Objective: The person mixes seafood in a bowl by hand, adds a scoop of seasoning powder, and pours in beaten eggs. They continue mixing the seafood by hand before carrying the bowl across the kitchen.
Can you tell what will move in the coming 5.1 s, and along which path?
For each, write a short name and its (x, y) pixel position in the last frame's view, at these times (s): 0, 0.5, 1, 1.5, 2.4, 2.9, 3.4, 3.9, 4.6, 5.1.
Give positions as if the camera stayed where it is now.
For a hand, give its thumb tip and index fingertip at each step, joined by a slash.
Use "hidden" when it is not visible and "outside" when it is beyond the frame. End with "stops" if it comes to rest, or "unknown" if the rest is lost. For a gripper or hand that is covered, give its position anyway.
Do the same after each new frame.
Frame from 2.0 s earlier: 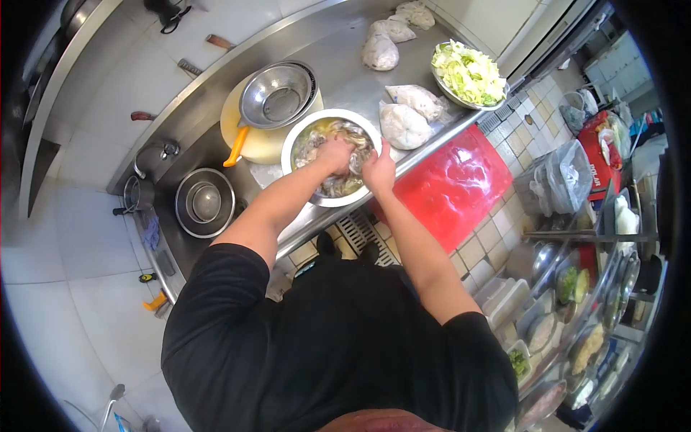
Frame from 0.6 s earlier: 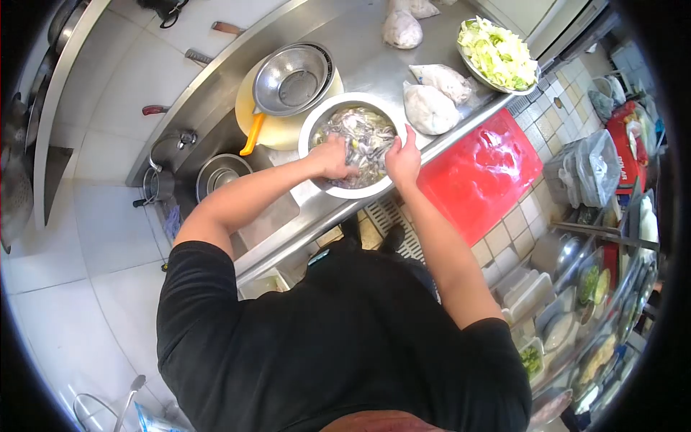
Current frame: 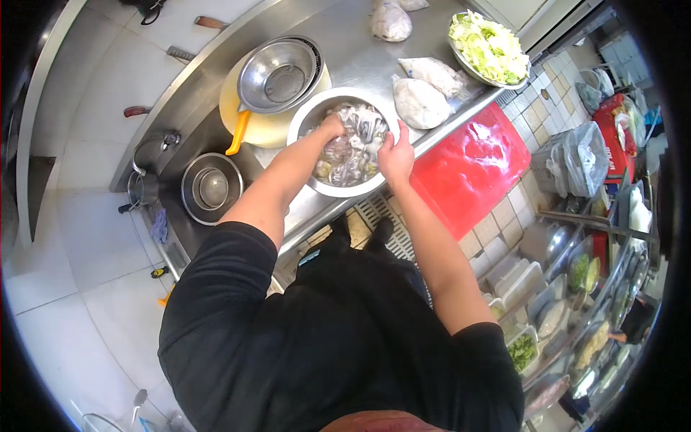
left hand: (345, 136)/(343, 123) (335, 168)/(366, 134) (358, 139)/(355, 131) (331, 159)/(359, 134) (336, 151)/(368, 120) (356, 151)/(345, 146) (345, 150)/(339, 138) (333, 171)/(351, 135) (344, 181)/(348, 149) (344, 143)/(344, 141)

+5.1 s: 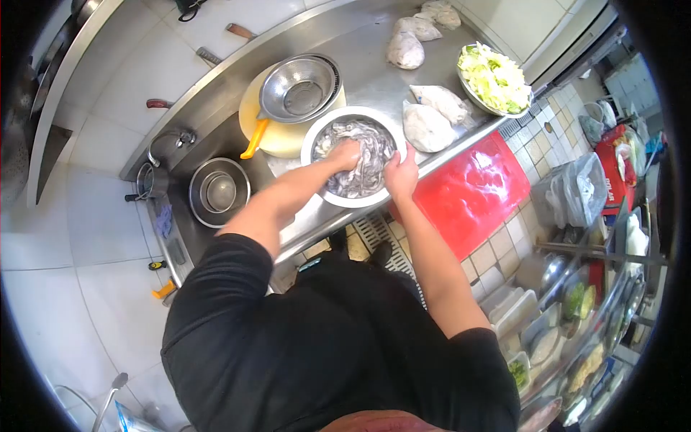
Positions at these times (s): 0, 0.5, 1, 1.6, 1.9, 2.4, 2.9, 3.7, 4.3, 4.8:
left hand: (354, 159)/(354, 157) (350, 180)/(384, 163) (371, 163)/(364, 158) (352, 165)/(387, 145) (370, 152)/(369, 143) (350, 186)/(361, 150) (364, 153)/(363, 147) (351, 179)/(386, 146) (364, 175)/(353, 163) (346, 183)/(368, 174)

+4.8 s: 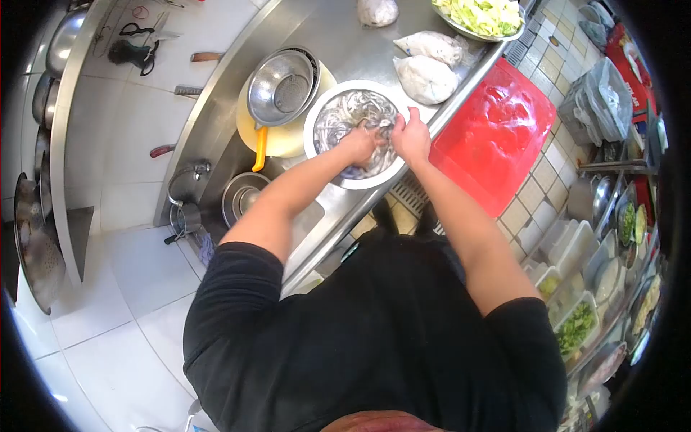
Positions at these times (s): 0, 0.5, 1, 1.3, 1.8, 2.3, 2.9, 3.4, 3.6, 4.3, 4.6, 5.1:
raw gray squid pieces: (356, 130) (363, 142) (354, 133) (361, 139) (350, 127) (360, 136) (362, 132) (355, 141) (335, 141) (357, 142) (363, 137) (355, 132)
left hand: (361, 162)/(381, 146) (363, 135)/(370, 125) (309, 95)/(326, 79) (336, 132)/(349, 124) (396, 145)/(398, 132) (345, 156)/(354, 128) (376, 130)/(370, 121) (339, 128)/(343, 109) (306, 105)/(315, 80) (358, 131)/(355, 112) (363, 103)/(357, 103) (368, 170)/(374, 153)

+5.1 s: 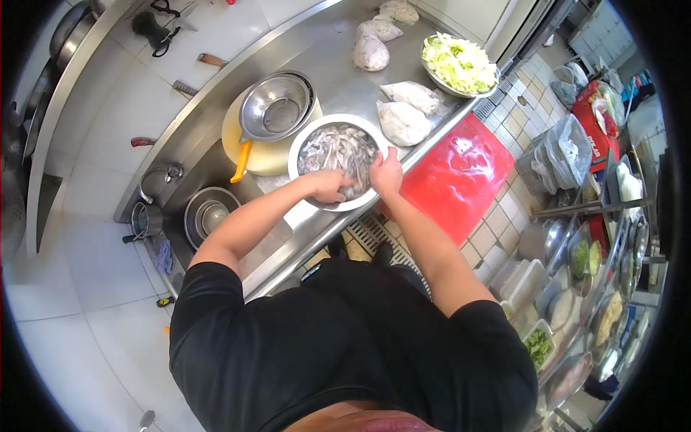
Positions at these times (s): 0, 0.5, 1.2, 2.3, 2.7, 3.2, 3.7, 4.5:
left hand: (345, 194)/(351, 180) (354, 150)/(349, 148) (343, 181)/(336, 173) (347, 178)/(350, 150) (354, 158)/(355, 149) (343, 141)/(353, 134) (339, 102)/(343, 96) (356, 180)/(361, 168)

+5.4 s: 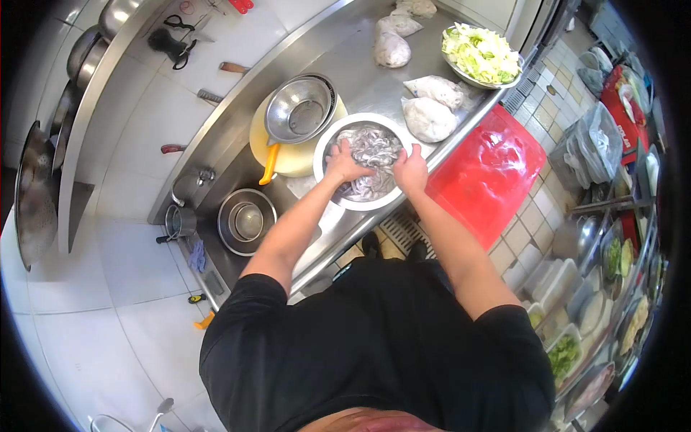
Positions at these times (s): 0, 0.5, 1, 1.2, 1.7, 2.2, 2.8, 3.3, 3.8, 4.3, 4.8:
left hand: (367, 170)/(344, 141) (382, 176)/(378, 158) (373, 147)/(370, 150) (378, 185)/(374, 171) (373, 176)/(370, 168) (371, 145)/(364, 140) (365, 176)/(360, 166) (365, 172)/(352, 146) (371, 154)/(365, 149) (369, 154)/(366, 153) (362, 133)/(361, 136)

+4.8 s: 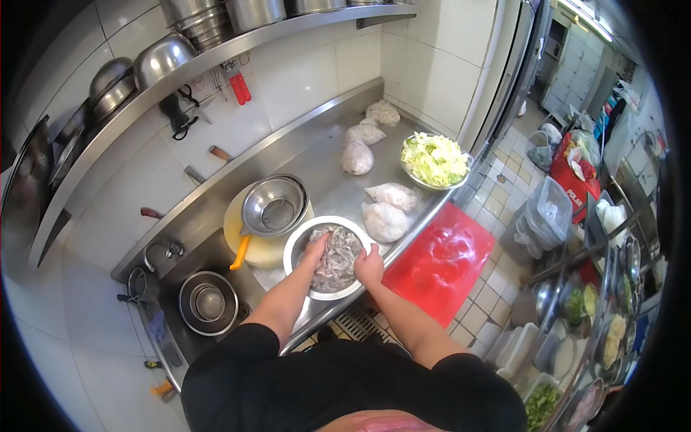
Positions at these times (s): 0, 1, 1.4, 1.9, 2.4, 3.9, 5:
raw gray squid pieces: (333, 258) (325, 260) (326, 259) (332, 260) (336, 242) (325, 252) (326, 260)
left hand: (327, 233)/(324, 236) (335, 279)/(333, 276) (333, 267)/(329, 265) (320, 245)/(316, 240) (318, 207)/(320, 193) (350, 274)/(353, 264) (235, 272)/(228, 266)

